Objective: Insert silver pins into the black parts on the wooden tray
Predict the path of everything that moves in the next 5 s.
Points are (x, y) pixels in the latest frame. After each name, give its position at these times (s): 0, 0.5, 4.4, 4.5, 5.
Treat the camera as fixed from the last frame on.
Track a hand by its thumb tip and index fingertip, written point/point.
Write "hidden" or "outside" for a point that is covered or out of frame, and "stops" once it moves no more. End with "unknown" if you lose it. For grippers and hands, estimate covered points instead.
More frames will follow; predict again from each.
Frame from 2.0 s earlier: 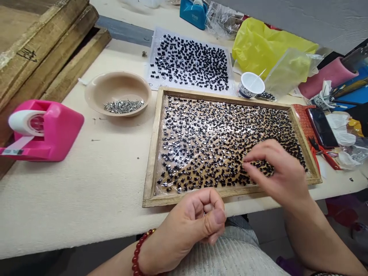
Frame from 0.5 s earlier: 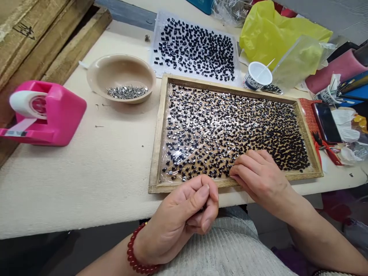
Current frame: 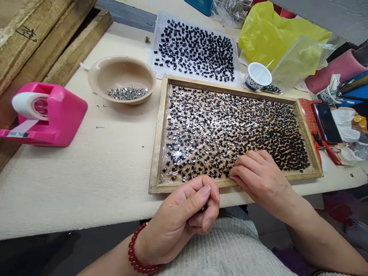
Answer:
bunch of silver pins: (204, 208) (204, 208) hidden (230, 175) (233, 183)

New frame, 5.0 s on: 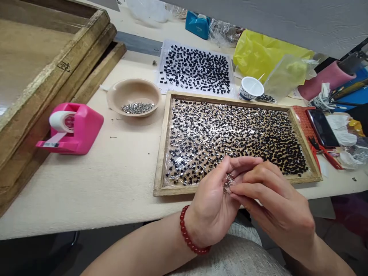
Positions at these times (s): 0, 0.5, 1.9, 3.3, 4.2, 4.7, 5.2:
bunch of silver pins: (228, 184) hidden (221, 183) (226, 187) (219, 185) (224, 181) (229, 183)
single silver pin: hidden hidden hidden (249, 190) (240, 153) hidden hidden
left hand: (230, 159)/(256, 163) (250, 180)/(265, 186) (237, 178)/(243, 184) (253, 187)/(244, 192) (225, 171)/(237, 176) (226, 160)/(238, 173) (232, 164)/(245, 168)
right hand: (240, 190)/(232, 192) (258, 196)/(252, 191) (247, 158)/(246, 158) (251, 188)/(252, 186) (244, 152)/(244, 153) (248, 177)/(243, 168) (240, 182)/(239, 183)

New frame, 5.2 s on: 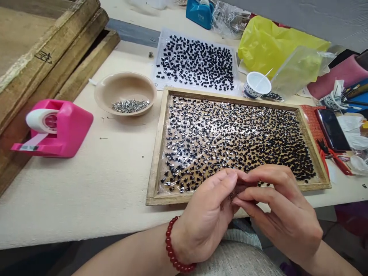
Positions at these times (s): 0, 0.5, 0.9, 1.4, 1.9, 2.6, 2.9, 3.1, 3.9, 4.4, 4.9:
bunch of silver pins: (231, 196) (220, 189) (211, 193) (205, 193) (205, 194) (205, 192) (206, 192) (205, 192) (205, 192) (205, 192) (201, 185)
left hand: (235, 173)/(250, 180) (242, 183)/(243, 192) (241, 189)/(235, 192) (239, 197)/(231, 197) (238, 196)/(230, 198) (239, 198)/(230, 199) (239, 196)/(230, 198) (239, 196)/(230, 197) (239, 197)/(229, 199) (238, 195)/(230, 197) (229, 185)/(219, 185)
right hand: (244, 194)/(243, 197) (255, 190)/(253, 184) (217, 135)/(217, 138) (211, 130)/(212, 132) (211, 129)/(212, 132) (211, 131)/(214, 133) (209, 133)/(212, 135) (208, 134)/(211, 136) (210, 133)/(212, 135) (211, 133)/(213, 135) (216, 135)/(215, 138)

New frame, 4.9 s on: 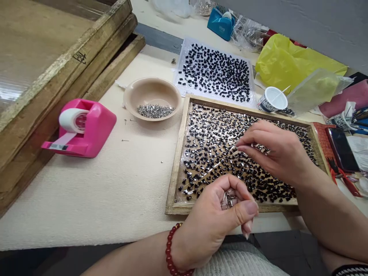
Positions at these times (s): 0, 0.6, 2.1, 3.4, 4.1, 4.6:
bunch of silver pins: (229, 199) (240, 202) (233, 210) (232, 202) hidden hidden
single silver pin: hidden (267, 206) (227, 147) hidden hidden hidden
single silver pin: hidden hidden hidden (258, 201) (275, 181) (270, 175)
left hand: (264, 203)/(247, 201) (275, 208)/(256, 202) (278, 221)/(251, 212) (262, 202)/(249, 202) (262, 201)/(278, 225) (272, 203)/(279, 240)
right hand: (241, 149)/(239, 150) (268, 208)/(269, 210) (232, 146)/(231, 150) (262, 202)/(261, 201) (277, 185)/(282, 187) (271, 178)/(276, 178)

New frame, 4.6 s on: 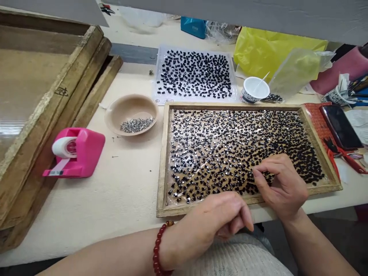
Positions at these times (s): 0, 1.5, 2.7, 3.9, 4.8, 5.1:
single silver pin: (252, 169) (252, 166) hidden (245, 159) hidden hidden
left hand: (244, 198)/(252, 232) (238, 175)/(242, 185) (223, 166)/(224, 179) (222, 163)/(221, 182) (244, 188)/(236, 191) (245, 192)/(237, 197)

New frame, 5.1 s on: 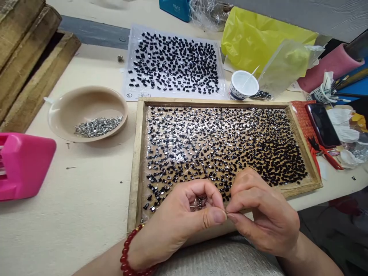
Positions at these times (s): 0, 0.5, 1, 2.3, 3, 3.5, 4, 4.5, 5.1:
bunch of silver pins: (198, 203) hidden hidden (197, 198) (195, 197) (193, 196) hidden hidden hidden
single silver pin: (227, 213) (241, 183) (235, 158) hidden hidden hidden hidden hidden hidden
single silver pin: hidden hidden hidden (222, 206) (236, 153) (235, 153) hidden hidden hidden
left hand: (229, 212)/(221, 215) (215, 186)/(224, 193) (212, 179)/(215, 194) (226, 198)/(217, 208) (212, 184)/(208, 211) (213, 189)/(210, 206) (193, 175)/(196, 205) (147, 160)/(147, 207) (222, 190)/(215, 204)
right hand: (230, 212)/(230, 212) (244, 181)/(243, 183) (239, 159)/(238, 161) (226, 207)/(225, 207) (242, 154)/(241, 155) (240, 154)/(239, 157) (247, 174)/(246, 167) (237, 210)/(240, 205) (246, 221)/(241, 209)

